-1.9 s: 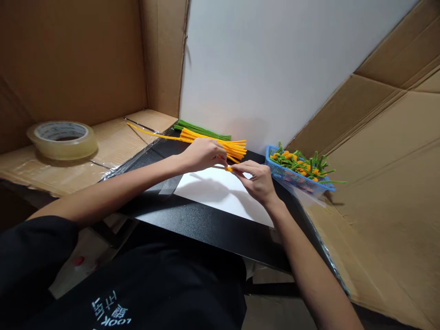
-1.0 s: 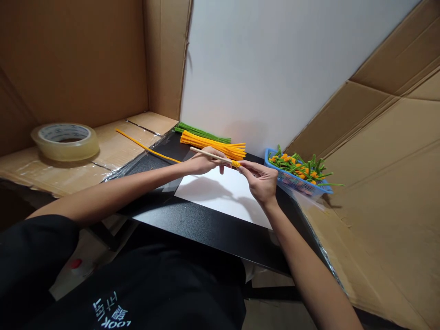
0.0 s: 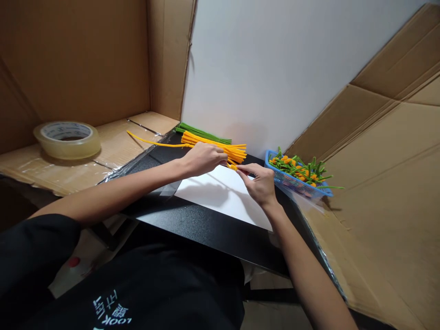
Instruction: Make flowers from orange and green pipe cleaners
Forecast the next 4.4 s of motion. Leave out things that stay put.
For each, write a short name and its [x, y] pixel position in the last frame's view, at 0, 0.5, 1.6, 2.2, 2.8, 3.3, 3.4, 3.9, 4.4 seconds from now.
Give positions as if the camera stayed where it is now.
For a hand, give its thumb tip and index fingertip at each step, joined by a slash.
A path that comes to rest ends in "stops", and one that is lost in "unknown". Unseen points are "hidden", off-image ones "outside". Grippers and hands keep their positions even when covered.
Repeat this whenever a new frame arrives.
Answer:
orange pipe cleaner: [232, 166] [229, 170] [236, 162] [229, 170] [232, 168] [238, 160] [239, 159] [232, 165] [231, 168]
thin wooden stick: [228, 163] [214, 169] [225, 154] [219, 169] [215, 165] [225, 154] [227, 154] [228, 163] [217, 167]
left hand: [226, 162]/[222, 163] [225, 164]/[221, 166] [230, 169]/[224, 176] [224, 163]/[222, 165] [231, 162]/[221, 172] [232, 170]/[227, 176] [229, 170]/[225, 172] [225, 159]/[222, 162] [229, 162]/[223, 165]
right hand: [238, 170]/[233, 168] [235, 174]/[233, 170] [245, 164]/[240, 162] [234, 173]/[231, 172] [237, 171]/[237, 165] [244, 163]/[244, 158] [246, 162]/[244, 159] [241, 166]/[236, 165] [237, 171]/[236, 167]

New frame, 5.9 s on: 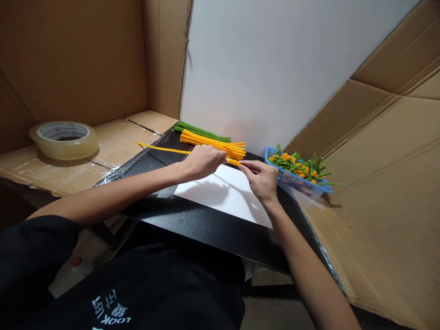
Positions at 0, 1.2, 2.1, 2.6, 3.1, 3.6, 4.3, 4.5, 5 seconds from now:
orange pipe cleaner: [232, 162] [225, 167] [227, 170] [220, 178] [222, 177] [225, 173] [229, 169] [230, 170] [229, 175]
thin wooden stick: [228, 159] [219, 165] [222, 168] [205, 176] [207, 178] [209, 172] [213, 163] stops
left hand: [226, 160]/[220, 163] [224, 161]/[217, 169] [221, 169]/[220, 169] [215, 179]/[213, 178] [218, 183]/[227, 185] [223, 175]/[233, 174] [223, 168]/[232, 170] stops
right hand: [240, 165]/[238, 162] [234, 170]/[232, 168] [232, 173]/[229, 174] [227, 179]/[222, 180] [228, 177]/[225, 179] [231, 172]/[230, 175] [231, 168]/[228, 175] [232, 170]/[229, 173] [229, 177]/[227, 179]

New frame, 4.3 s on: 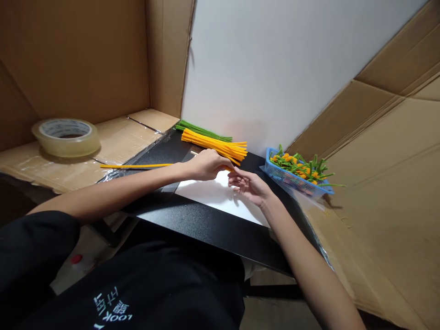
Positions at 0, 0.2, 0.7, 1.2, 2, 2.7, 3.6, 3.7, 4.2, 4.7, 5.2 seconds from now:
orange pipe cleaner: [230, 169] [231, 169] [231, 175] [192, 155] [229, 175] [227, 176] [238, 160] [238, 160] [234, 163] [233, 169] [230, 174]
thin wooden stick: [214, 162] [215, 162] [217, 160] [215, 158] [225, 171] [221, 174] [229, 151] [229, 151] [228, 154] [227, 159] [227, 170]
left hand: [225, 168]/[233, 170] [225, 168]/[232, 169] [223, 167]/[232, 171] [225, 178]/[233, 185] [220, 170]/[221, 172] [223, 174]/[222, 173] [234, 157]/[232, 166] [236, 159]/[232, 170] [228, 167]/[222, 169] [220, 164]/[222, 164] [223, 166]/[222, 167]
right hand: [232, 168]/[229, 175] [234, 170]/[231, 172] [231, 176]/[228, 178] [227, 189]/[226, 190] [224, 181]/[236, 187] [235, 178]/[236, 183] [241, 166]/[246, 175] [242, 165]/[247, 175] [235, 169]/[245, 178] [232, 174]/[241, 180] [233, 178]/[237, 183]

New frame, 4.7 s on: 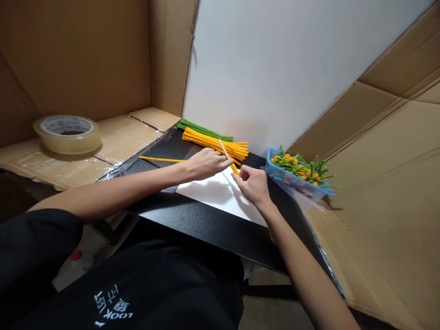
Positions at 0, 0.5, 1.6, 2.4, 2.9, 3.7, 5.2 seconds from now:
thin wooden stick: [228, 159] [228, 170] [220, 169] [227, 157] [229, 168] [220, 163] [222, 164]
left hand: [221, 164]/[224, 164] [224, 166]/[223, 167] [228, 167]/[218, 175] [229, 162]/[230, 169] [224, 167]/[222, 170] stops

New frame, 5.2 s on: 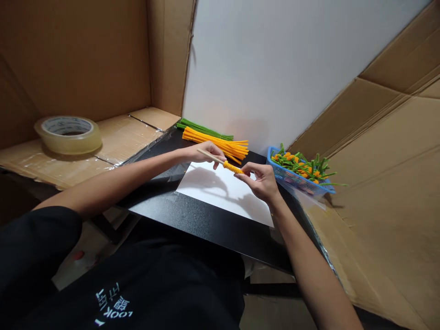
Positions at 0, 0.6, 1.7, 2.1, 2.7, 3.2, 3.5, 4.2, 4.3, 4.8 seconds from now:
orange pipe cleaner: [231, 168] [238, 160] [244, 156] [233, 168] [236, 163] [237, 162] [230, 173] [237, 158] [237, 158] [229, 172]
thin wooden stick: [221, 162] [233, 154] [240, 151] [225, 164] [228, 156] [231, 158] [223, 170] [231, 153] [231, 154] [223, 170]
left hand: [226, 160]/[221, 167] [225, 159]/[221, 160] [228, 163]/[222, 170] [223, 154]/[222, 157] [233, 158]/[225, 167] [224, 166]/[218, 166] [221, 158]/[218, 160] [223, 161]/[220, 167] [223, 165]/[218, 167] [221, 157]/[221, 160]
right hand: [235, 173]/[243, 178] [243, 166]/[251, 174] [248, 162]/[256, 170] [240, 174]/[251, 178] [241, 171]/[247, 174] [242, 168]/[250, 174] [236, 177]/[246, 181] [243, 164]/[250, 171] [242, 163]/[251, 171] [234, 176]/[245, 181]

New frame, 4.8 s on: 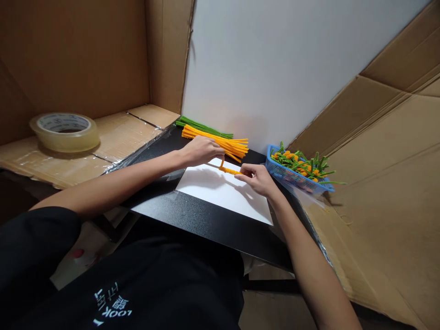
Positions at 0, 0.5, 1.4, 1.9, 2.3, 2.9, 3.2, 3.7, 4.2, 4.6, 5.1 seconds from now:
orange pipe cleaner: [229, 171] [231, 166] [229, 167] [235, 156] [231, 167] [233, 160] [235, 159] [231, 166] [234, 159] [234, 159] [231, 166]
thin wooden stick: [223, 169] [223, 161] [222, 164] [232, 154] [226, 165] [229, 157] [231, 156] [227, 164] [229, 158] [230, 156] [226, 164]
left hand: [220, 155]/[220, 158] [216, 154]/[216, 159] [215, 152]/[215, 155] [218, 160]/[215, 161] [220, 156]/[216, 157] [224, 156]/[218, 164] [222, 166]/[220, 170] [219, 155]/[217, 157] [225, 156]/[217, 165] [221, 165]/[217, 170] [220, 156]/[217, 155]
right hand: [234, 175]/[244, 180] [238, 172]/[245, 175] [236, 174]/[244, 177] [245, 162]/[251, 170] [237, 172]/[247, 177] [241, 166]/[248, 171] [243, 163]/[250, 170] [237, 172]/[247, 177] [242, 166]/[248, 171] [242, 163]/[249, 171] [240, 171]/[248, 176]

